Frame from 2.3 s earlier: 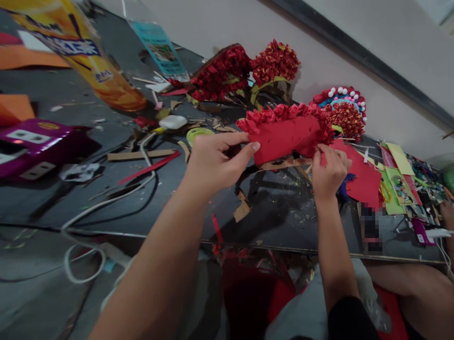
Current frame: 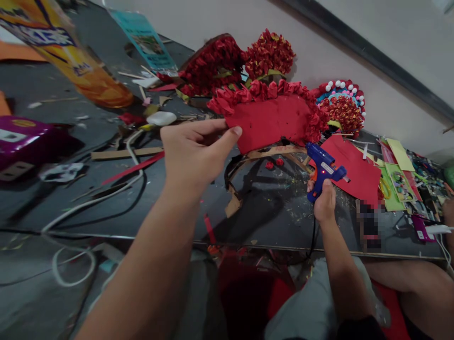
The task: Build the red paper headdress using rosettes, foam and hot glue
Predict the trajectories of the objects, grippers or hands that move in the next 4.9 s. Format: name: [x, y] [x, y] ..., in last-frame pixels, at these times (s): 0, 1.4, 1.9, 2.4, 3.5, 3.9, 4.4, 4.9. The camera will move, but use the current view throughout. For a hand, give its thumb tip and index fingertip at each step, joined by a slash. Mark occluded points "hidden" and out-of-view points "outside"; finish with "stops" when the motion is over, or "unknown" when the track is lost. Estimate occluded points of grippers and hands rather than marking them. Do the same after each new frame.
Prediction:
red paper headdress with rosette trim and cardboard band: [271, 120] [261, 113] [261, 110] [259, 112] [266, 121] [269, 122] stops
blue hot glue gun: [323, 168] [368, 166] [341, 180] stops
small red paper rosette: [279, 161] [279, 161] [279, 161] [278, 169] [302, 143] stops
left hand: [238, 129]/[240, 127] [229, 123]/[232, 123] [229, 123]/[231, 125] [227, 123]/[231, 127] [233, 130]/[231, 143] [233, 130]/[231, 142] [234, 130]/[234, 141] [236, 130]/[238, 138]
right hand: [328, 178]/[311, 179] [359, 176]/[352, 175] [303, 178]/[302, 174] [284, 170]/[279, 167] [302, 139]/[305, 142] [302, 140]/[304, 146] stops

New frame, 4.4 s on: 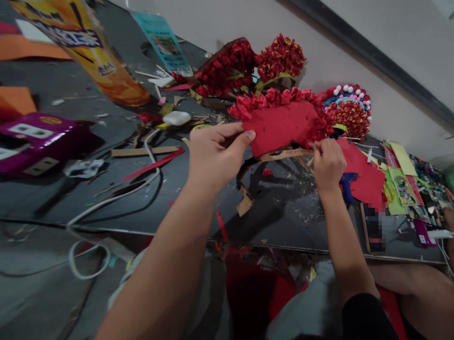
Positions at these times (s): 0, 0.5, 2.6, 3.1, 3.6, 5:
red paper headdress with rosette trim and cardboard band: [282, 126] [285, 125] [306, 165] stops
left hand: [253, 134]/[252, 143] [255, 133]/[256, 140] [342, 236]/[351, 206] [342, 236]/[349, 209] [339, 231]/[344, 205] [302, 167]/[358, 191]
right hand: [312, 144]/[313, 148] [314, 144]/[314, 151] [371, 191]/[313, 192] unknown

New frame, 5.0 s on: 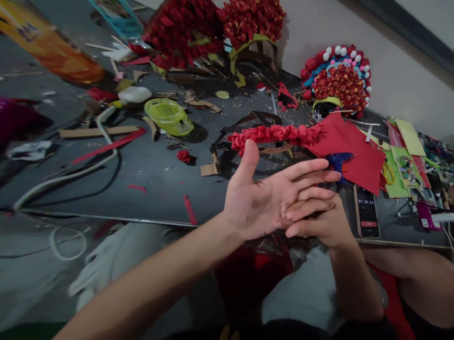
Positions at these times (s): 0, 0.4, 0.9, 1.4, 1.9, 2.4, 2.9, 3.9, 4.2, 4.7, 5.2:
left hand: [256, 136]/[331, 165] [245, 135]/[316, 146] [247, 132]/[309, 137] [248, 140]/[318, 153] [245, 133]/[312, 145] [246, 135]/[299, 137] [251, 140]/[308, 152] [253, 137]/[302, 149] [256, 136]/[304, 160] [271, 143]/[307, 160] [312, 192]/[308, 161]
right hand: [284, 240]/[291, 222] [277, 219]/[285, 201] [290, 216]/[284, 194] [275, 227]/[286, 213] [284, 218]/[276, 210] [293, 216]/[278, 210] [279, 217]/[271, 210] [289, 221]/[273, 218] [289, 223]/[274, 222] [295, 211]/[281, 214] [312, 191]/[308, 186]

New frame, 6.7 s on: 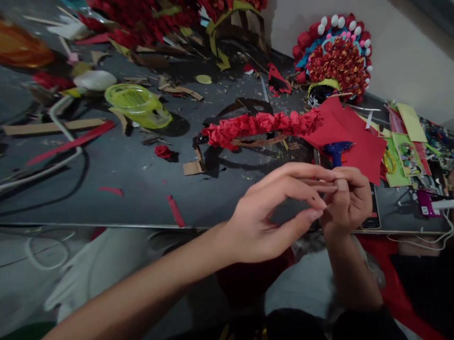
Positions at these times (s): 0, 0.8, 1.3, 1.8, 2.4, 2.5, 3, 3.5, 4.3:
left hand: [316, 208]/[322, 210] [277, 189]/[260, 181] [274, 188]/[261, 183] [305, 193]/[307, 196] [301, 182]/[299, 200] [282, 157]/[270, 202] [264, 150]/[285, 162] [260, 144]/[299, 149] [283, 186]/[293, 157]
right hand: [338, 180]/[328, 180] [339, 186]/[335, 199] [342, 183]/[334, 203] [315, 203]/[336, 198] [333, 187]/[341, 193] [352, 173]/[344, 184] [346, 159]/[330, 156] [351, 160]/[330, 147] [308, 186]/[304, 160]

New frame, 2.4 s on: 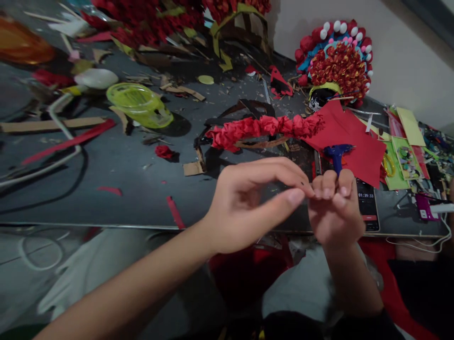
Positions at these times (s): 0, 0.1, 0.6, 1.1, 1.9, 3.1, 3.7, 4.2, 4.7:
left hand: [305, 187]/[302, 204] [287, 162]/[273, 207] [266, 153]/[287, 165] [262, 146]/[300, 152] [283, 188]/[294, 160] [284, 192]/[296, 168] [290, 195]/[305, 170] [269, 162]/[297, 161] [259, 154]/[296, 161]
right hand: [336, 191]/[342, 197] [354, 177]/[346, 187] [347, 162]/[331, 160] [352, 163]/[331, 151] [308, 188]/[305, 162] [248, 184]/[240, 183] unknown

